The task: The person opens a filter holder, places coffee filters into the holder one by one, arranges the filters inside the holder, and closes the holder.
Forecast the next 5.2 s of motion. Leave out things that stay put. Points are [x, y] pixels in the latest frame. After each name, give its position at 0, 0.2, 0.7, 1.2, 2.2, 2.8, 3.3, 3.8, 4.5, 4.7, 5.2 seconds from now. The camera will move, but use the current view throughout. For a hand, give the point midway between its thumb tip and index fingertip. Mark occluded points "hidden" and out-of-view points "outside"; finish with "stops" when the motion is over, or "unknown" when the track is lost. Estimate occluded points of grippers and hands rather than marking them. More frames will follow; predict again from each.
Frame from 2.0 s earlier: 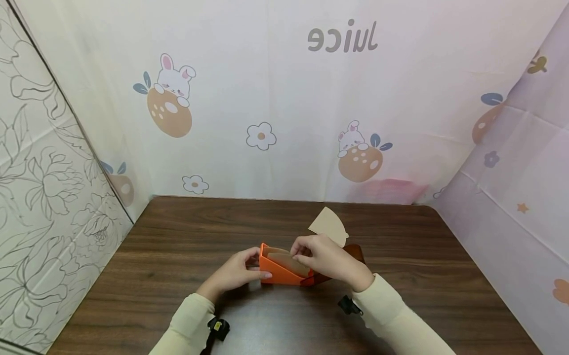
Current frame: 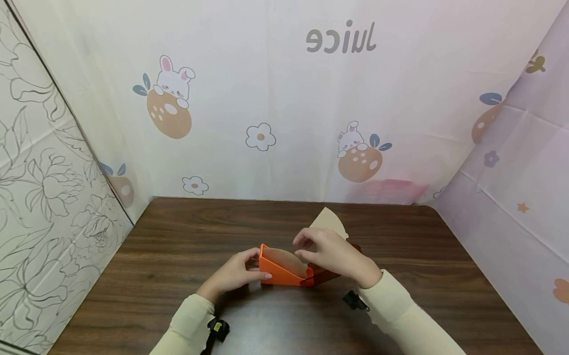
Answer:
right hand: [304, 252] [309, 248] [326, 233] [341, 221] [348, 224] [344, 221] [345, 220] [346, 222] [345, 227] stops

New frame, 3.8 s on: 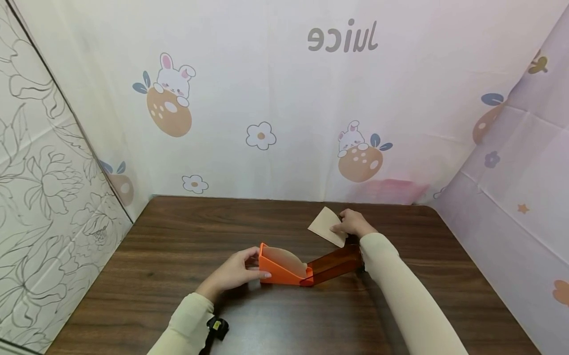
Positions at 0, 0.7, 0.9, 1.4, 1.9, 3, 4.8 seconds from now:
brown paper coffee filter: [327, 226] [328, 226] [327, 226] [327, 227] [326, 226] [321, 226] [299, 234]
right hand: [346, 222] [345, 227] [345, 226] [347, 228] [347, 223] [342, 220] [323, 225]

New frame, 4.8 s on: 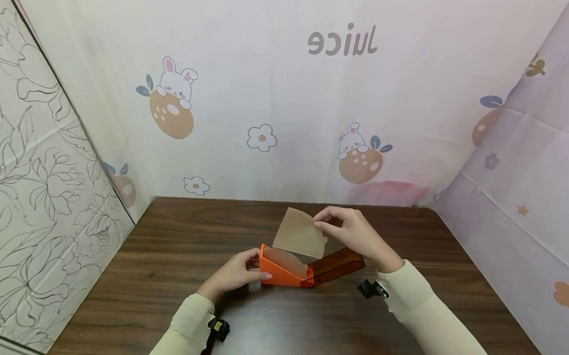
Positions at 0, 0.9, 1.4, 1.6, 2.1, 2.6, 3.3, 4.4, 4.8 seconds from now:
brown paper coffee filter: [300, 234] [292, 250] [290, 260] stops
right hand: [324, 226] [312, 242] [308, 254] [307, 257] [304, 263] [303, 266] [304, 263] [326, 251] [340, 248]

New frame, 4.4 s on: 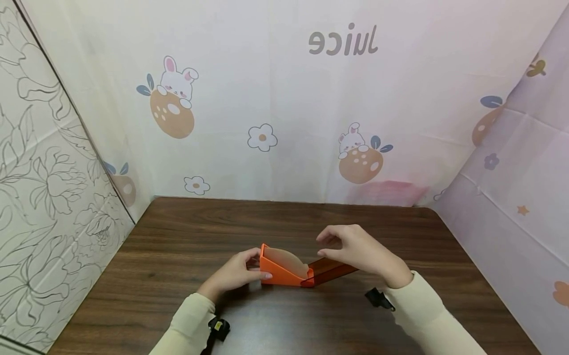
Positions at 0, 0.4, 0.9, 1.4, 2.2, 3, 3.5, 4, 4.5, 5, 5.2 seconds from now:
right hand: [327, 250] [340, 248] [350, 255] [356, 260] [354, 261] [340, 256] [319, 251] [306, 251] [296, 252] [284, 255] [282, 255]

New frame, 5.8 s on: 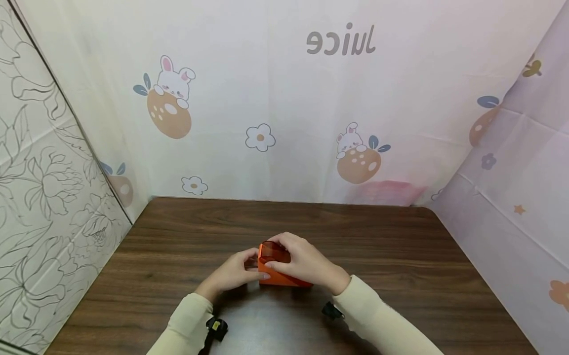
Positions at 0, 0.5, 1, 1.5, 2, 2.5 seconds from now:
right hand: [275, 256] [274, 257] [278, 258] [289, 260] [303, 261] [312, 263]

